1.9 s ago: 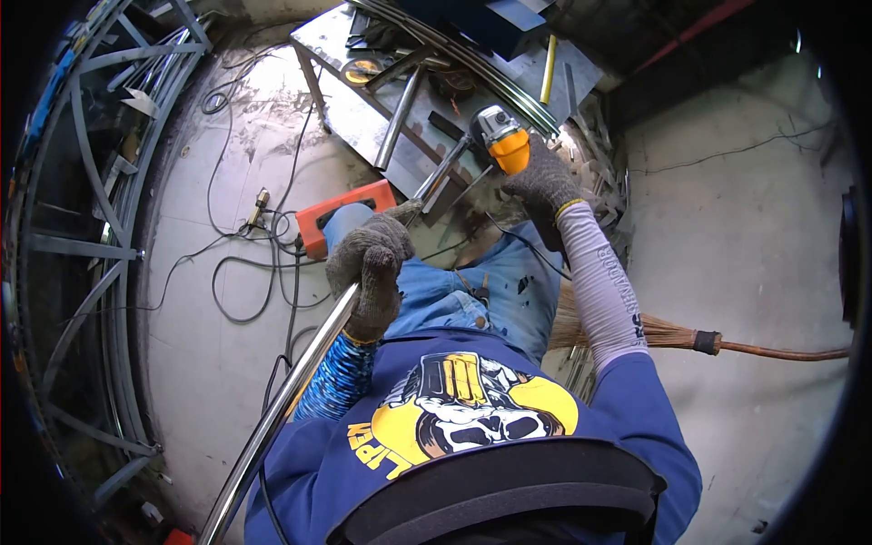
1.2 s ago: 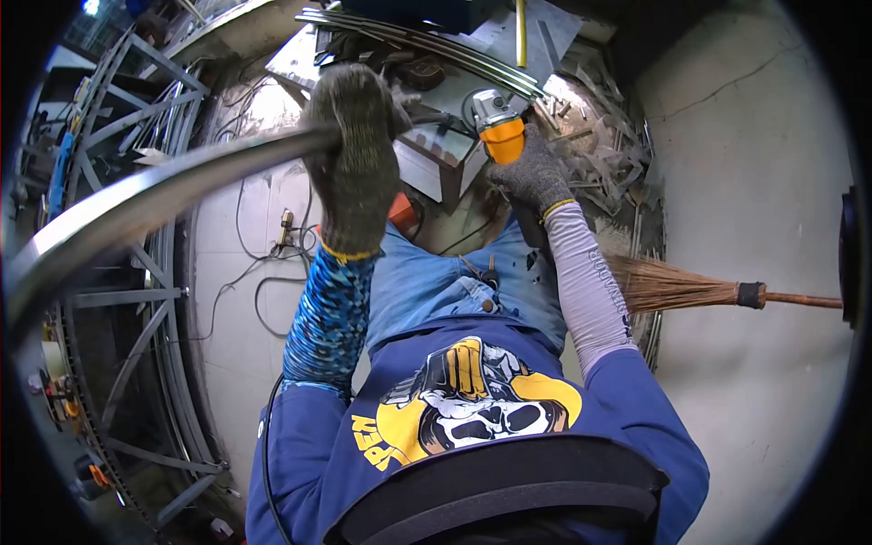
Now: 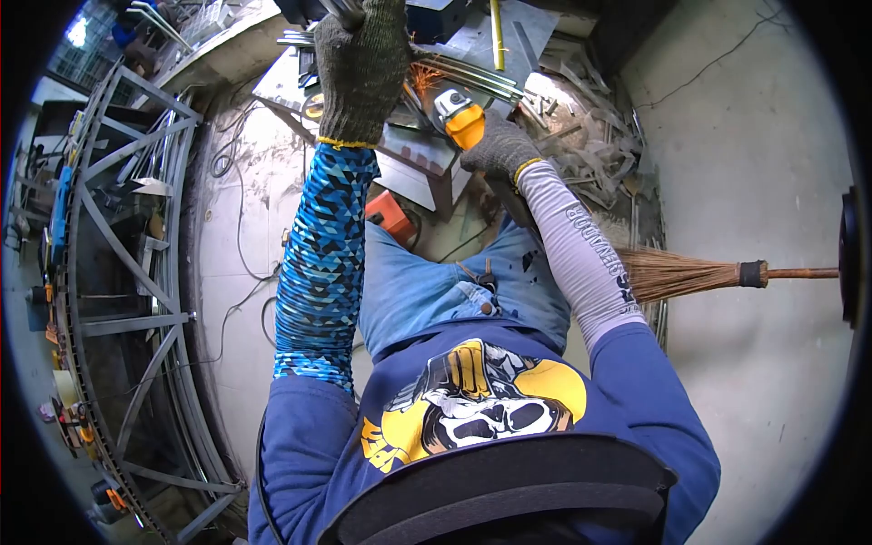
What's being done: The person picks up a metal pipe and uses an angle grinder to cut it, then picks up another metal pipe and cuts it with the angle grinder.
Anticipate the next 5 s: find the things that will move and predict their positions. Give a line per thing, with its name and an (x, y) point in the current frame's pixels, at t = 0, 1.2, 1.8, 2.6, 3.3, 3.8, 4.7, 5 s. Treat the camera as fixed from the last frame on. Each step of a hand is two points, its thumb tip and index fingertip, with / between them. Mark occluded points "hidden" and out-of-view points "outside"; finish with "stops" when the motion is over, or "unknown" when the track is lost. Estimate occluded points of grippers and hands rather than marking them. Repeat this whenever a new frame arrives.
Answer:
long shiny steel pipe with T-shaped end: (343, 14) (405, 98) (403, 101) (408, 86) (422, 79) (416, 71) (417, 83) (409, 87)
left hand: (343, 5)/outside outside/(410, 9) outside/(405, 10) outside outside outside outside outside
right hand: (465, 165)/(487, 122) (466, 166)/(487, 127) (463, 169)/(486, 127) (465, 175)/(485, 131) (470, 171)/(488, 126) (459, 160)/(476, 122) (462, 170)/(486, 127) (464, 174)/(485, 140)

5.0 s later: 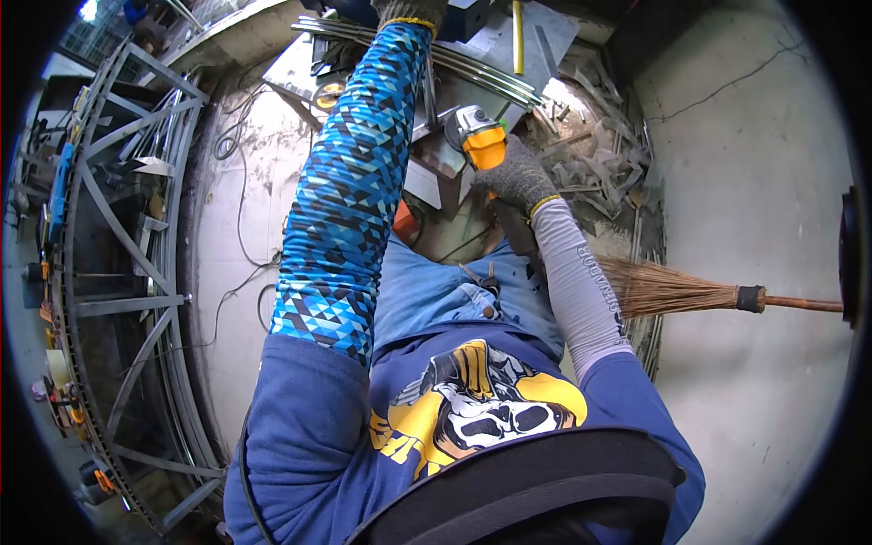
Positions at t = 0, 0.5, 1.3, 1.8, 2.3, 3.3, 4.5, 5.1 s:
orange angle grinder: (486, 149) (518, 161) (489, 154) (488, 151) (487, 147) (486, 146) stops
long shiny steel pipe with T-shaped end: (429, 89) (381, 76) (392, 94) (393, 95) (394, 95) (397, 98) (404, 91) (412, 87)
right hand: (476, 179)/(499, 145) (501, 193)/(520, 162) (477, 187)/(492, 151) (475, 184)/(491, 149) (475, 182)/(494, 145) (476, 183)/(489, 148) (484, 178)/(497, 139) (487, 177)/(495, 140)

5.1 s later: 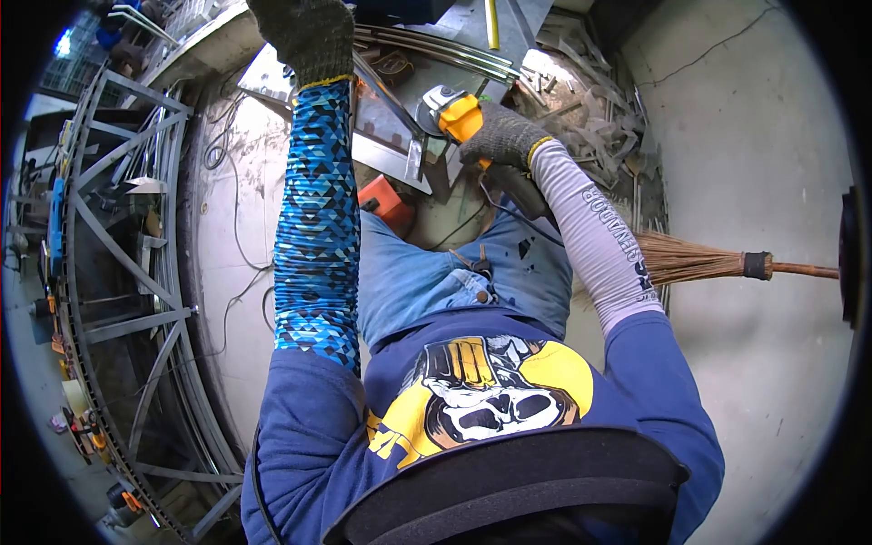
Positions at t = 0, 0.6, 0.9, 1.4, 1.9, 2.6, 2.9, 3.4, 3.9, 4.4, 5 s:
orange angle grinder: (462, 120) (494, 137) (498, 156) (522, 146) (505, 135) (477, 115) (470, 111) (482, 114) (478, 113) (465, 105) (478, 113)
long shiny steel pipe with T-shaped end: (371, 76) (337, 72) (260, 101) (236, 160) (239, 230) (233, 261) (231, 259) (222, 252) stops
left hand: outside outside/(244, 9) (220, 64)/(212, 73) (182, 148)/(200, 135) (212, 201)/(242, 186) (225, 222)/(257, 201) (222, 218)/(254, 195) (213, 211)/(248, 192) stops
right hand: (466, 158)/(473, 118) (482, 170)/(488, 137) (485, 192)/(495, 156) (502, 173)/(509, 146) (489, 167)/(503, 134) (475, 149)/(480, 106) (473, 146)/(474, 102) (483, 151)/(486, 105) (483, 144)/(478, 104) (472, 139)/(469, 99) (474, 149)/(477, 113)

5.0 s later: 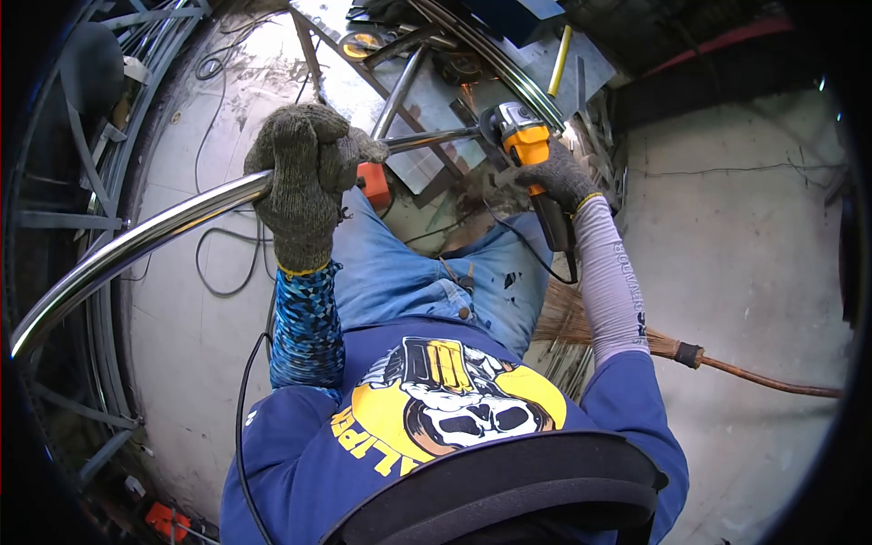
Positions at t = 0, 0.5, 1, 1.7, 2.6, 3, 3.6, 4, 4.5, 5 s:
orange angle grinder: (530, 149) (529, 146) (516, 127) (555, 171) (537, 176) (533, 156) (529, 154) (530, 157) (517, 147) (516, 143)
long shiny steel pipe with T-shaped end: (264, 184) (267, 180) (267, 178) (381, 2) (544, 88) (541, 77) (520, 58) (511, 82) (518, 82) (511, 88)
left hand: (281, 125)/(330, 124) (285, 122)/(332, 122) (287, 120)/(334, 121) outside outside outside outside outside outside outside
right hand: (516, 179)/(524, 147) (523, 180)/(532, 137) (519, 159)/(519, 119) (541, 200)/(555, 165) (522, 207)/(538, 172) (517, 188)/(532, 157) (514, 180)/(531, 151) (512, 185)/(532, 152) (504, 178)/(518, 148) (501, 175)/(513, 148)

